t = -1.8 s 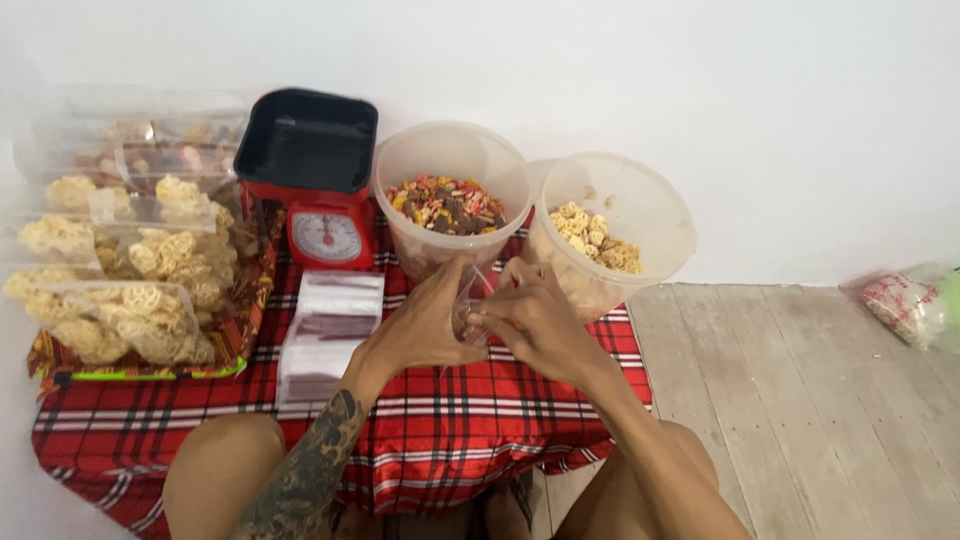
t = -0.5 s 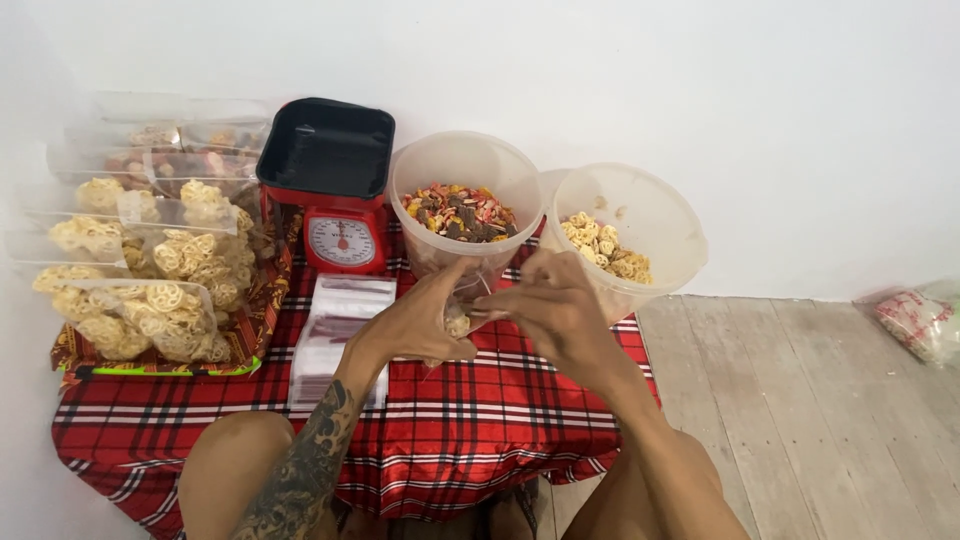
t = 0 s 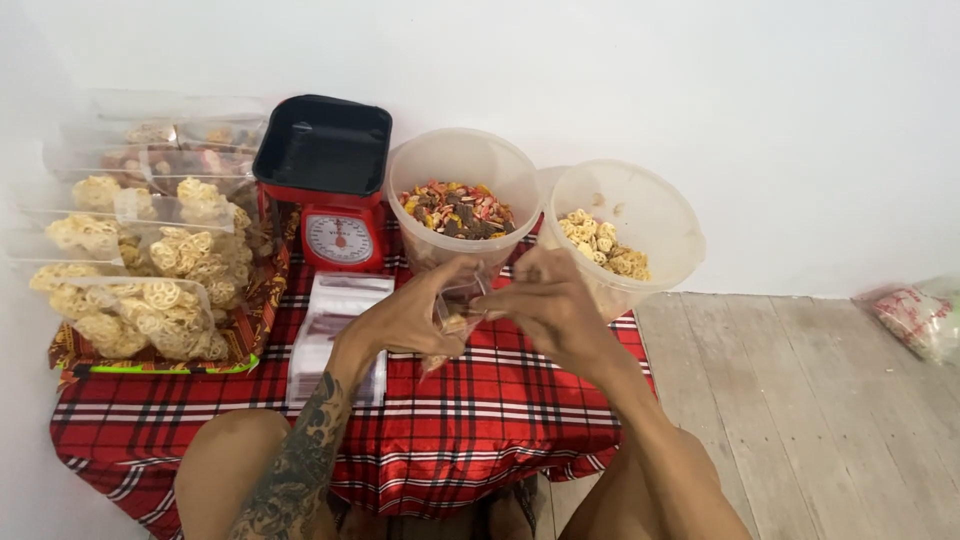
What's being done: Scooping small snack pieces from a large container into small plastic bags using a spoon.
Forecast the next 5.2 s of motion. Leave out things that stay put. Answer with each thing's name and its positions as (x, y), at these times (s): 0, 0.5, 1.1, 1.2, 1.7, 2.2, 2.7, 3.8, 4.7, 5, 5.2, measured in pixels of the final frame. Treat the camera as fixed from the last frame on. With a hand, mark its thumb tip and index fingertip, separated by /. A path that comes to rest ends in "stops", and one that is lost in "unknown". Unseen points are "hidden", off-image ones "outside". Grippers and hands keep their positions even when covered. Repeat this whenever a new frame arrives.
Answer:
clear plastic zip bag with snacks: (454, 315) (461, 319) (460, 319) (464, 318) (466, 316) (468, 319) (471, 308) stops
left hand: (455, 353)/(485, 264) (457, 359)/(494, 278) (456, 363)/(494, 281) (456, 364)/(492, 276) (480, 362)/(486, 267) (477, 315)/(480, 276) (450, 288)/(451, 292) (445, 287)/(445, 292) stops
right hand: (495, 311)/(480, 311) (492, 316)/(478, 320) (500, 313)/(483, 317) (500, 314)/(485, 320) (514, 300)/(504, 302) (505, 291)/(492, 287) (504, 296)/(493, 293) (512, 276)/(509, 278) (610, 254)/(607, 255) (609, 264)/(600, 262) (603, 282)/(601, 266)

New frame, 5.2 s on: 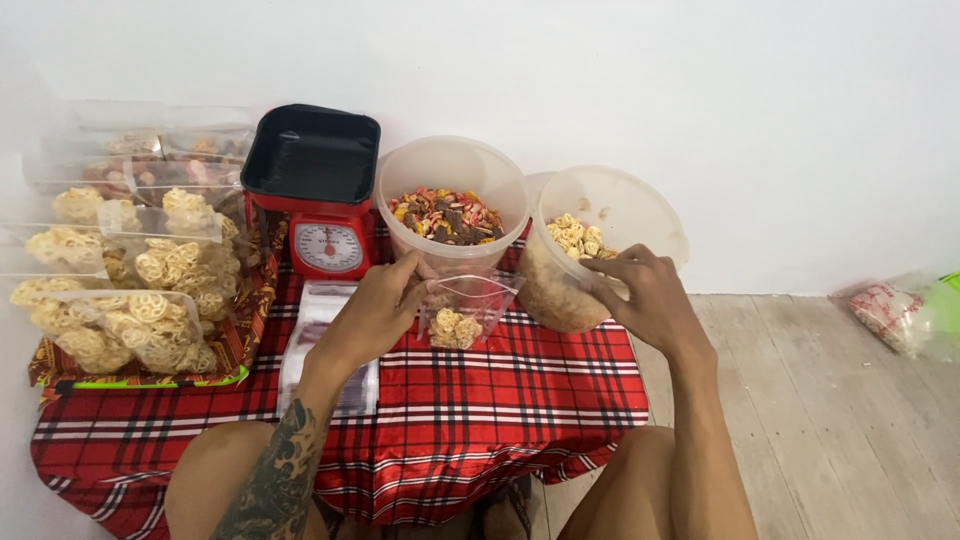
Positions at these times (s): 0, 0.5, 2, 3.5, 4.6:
clear plastic zip bag with snacks: (462, 310) (480, 295) (486, 290) (482, 269) (487, 267)
left hand: (428, 290)/(436, 292) (436, 275)/(438, 271) (471, 295)/(467, 302) (473, 287)/(450, 260) (479, 308)/(474, 296)
right hand: (590, 284)/(587, 268) (500, 318)/(505, 275) (474, 314)/(480, 297) (463, 303)/(461, 272) (494, 307)/(491, 292)

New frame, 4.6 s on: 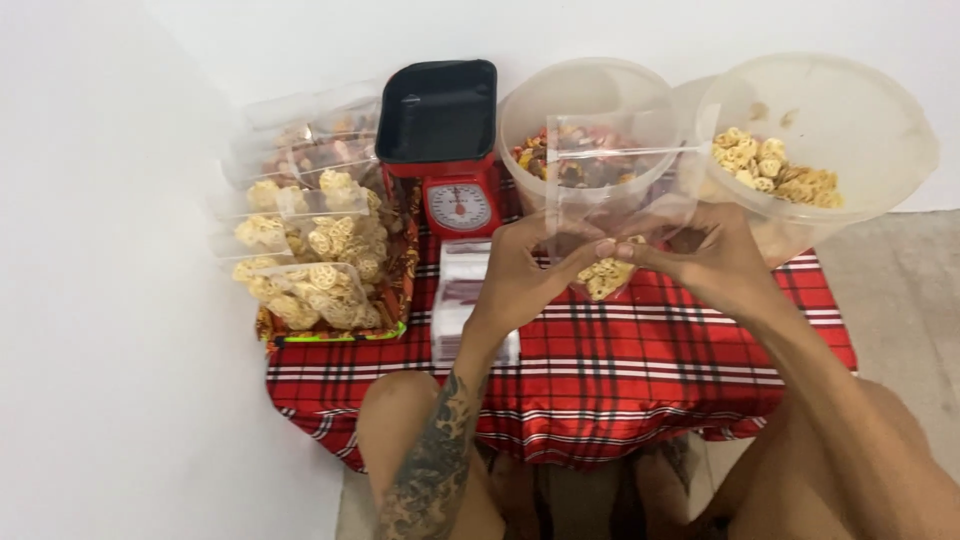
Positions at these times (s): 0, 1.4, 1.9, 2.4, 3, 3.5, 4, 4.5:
clear plastic zip bag with snacks: (618, 207) (577, 216) (592, 209) (605, 200) (558, 229) (601, 269) (626, 263) (618, 248)
left hand: (608, 253)/(602, 240) (566, 259)/(557, 242) (573, 264)/(567, 252) (590, 257)/(566, 192) (618, 269)/(529, 153) (598, 327)/(599, 193) (580, 326)/(594, 199) (555, 311)/(557, 208)
right hand: (619, 253)/(616, 237) (574, 260)/(580, 246) (594, 260)/(599, 246) (598, 257)/(604, 248) (590, 336)/(580, 268) (633, 264)/(612, 255) (684, 259)/(664, 239) (700, 244)/(688, 223)

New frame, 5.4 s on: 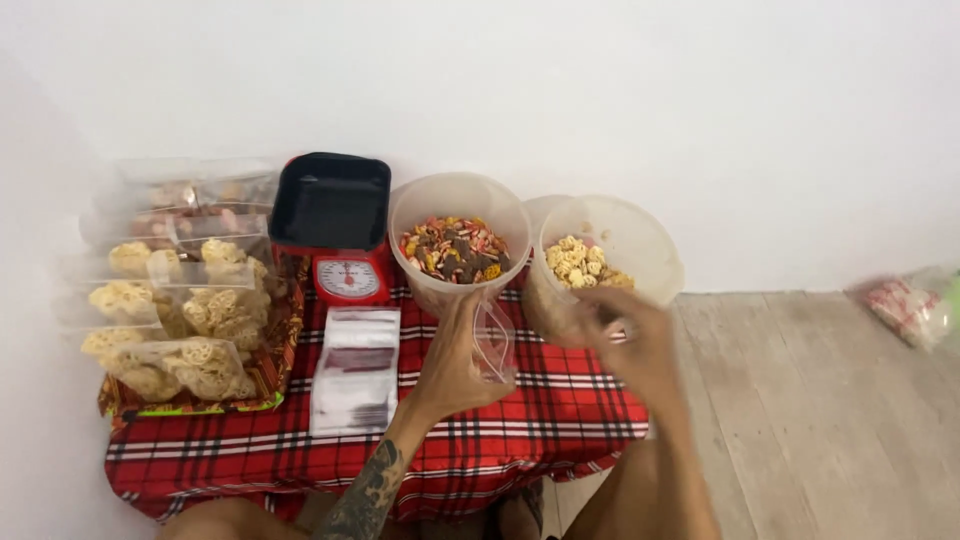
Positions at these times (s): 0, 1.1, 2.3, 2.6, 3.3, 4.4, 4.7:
metal spoon: hidden (577, 254) (588, 264) (604, 268) (609, 264) (606, 279) (596, 283)
left hand: (515, 381)/(493, 292) (518, 384)/(489, 297) (531, 378)/(486, 303) (530, 368)/(487, 301) stops
right hand: (577, 317)/(565, 298) (606, 244)/(602, 239) (628, 250)/(622, 250) (651, 255)/(643, 253) (647, 254)/(637, 255) (652, 269)/(643, 268) (646, 270)/(637, 267)

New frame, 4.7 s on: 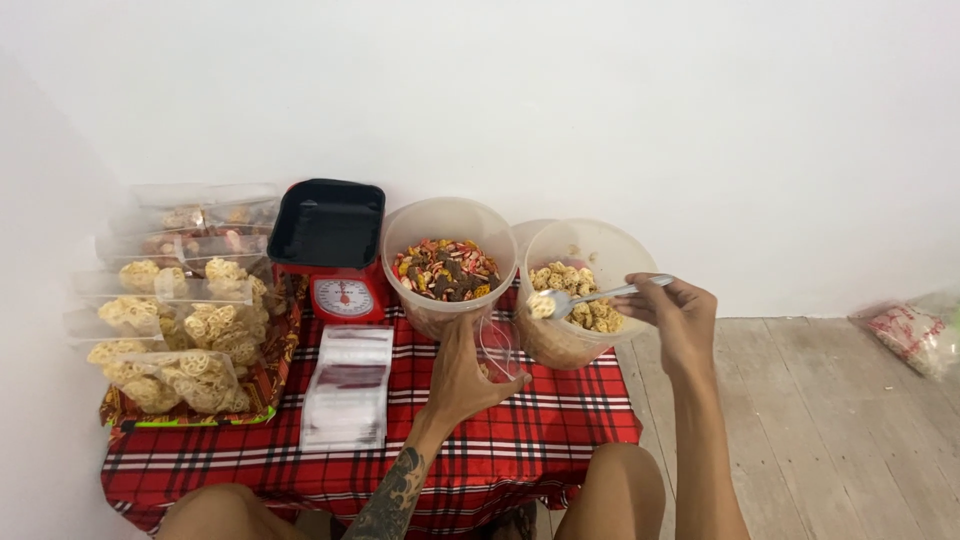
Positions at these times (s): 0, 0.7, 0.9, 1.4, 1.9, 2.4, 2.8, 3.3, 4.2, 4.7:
metal spoon: (593, 295) (552, 304) (599, 277) (570, 299) (586, 291) (586, 294) (514, 323) (548, 311) (595, 295) (613, 286)
right hand: (640, 282)/(633, 279) (592, 294)/(581, 295) (629, 265)/(621, 269) (601, 282)/(594, 283) (624, 277)/(616, 275) (630, 273)/(621, 272) (531, 327)/(520, 322) (622, 268)/(607, 272) (622, 279)/(612, 281) (656, 272)/(646, 272)

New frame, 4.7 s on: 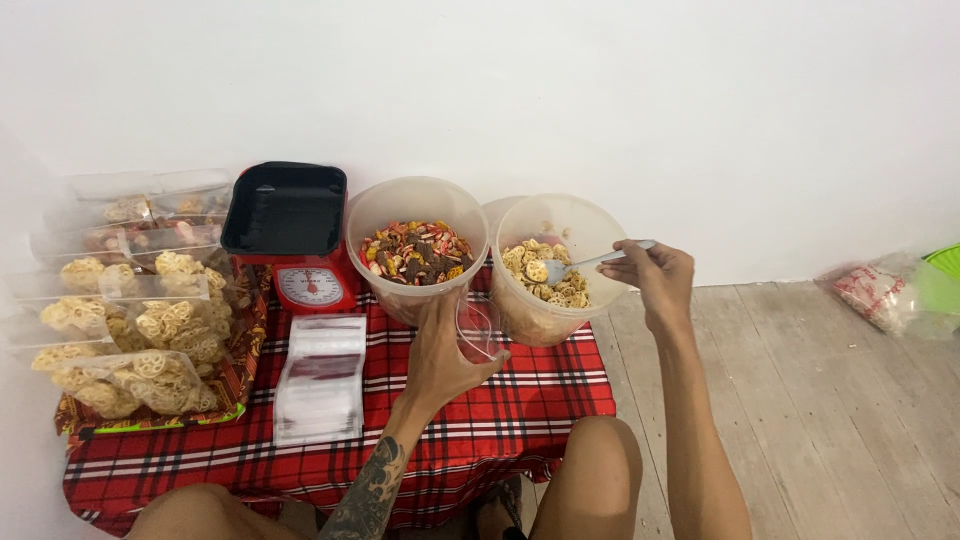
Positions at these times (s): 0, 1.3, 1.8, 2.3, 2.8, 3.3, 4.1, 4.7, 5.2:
metal spoon: (586, 262) (553, 278) (578, 265) (544, 285) (561, 263) (548, 255) (557, 257) (556, 254) (583, 257)
pale wheel-shaped snack piece: hidden hidden (525, 273) (486, 312) hidden hidden hidden hidden hidden
right hand: (629, 247)/(619, 247) (565, 258)/(559, 266) (621, 248)/(610, 250) (576, 263)/(567, 264) (598, 248)/(586, 249) (565, 240)/(560, 241) (591, 241)/(584, 242) (583, 238)/(576, 238) (623, 241)/(613, 243)

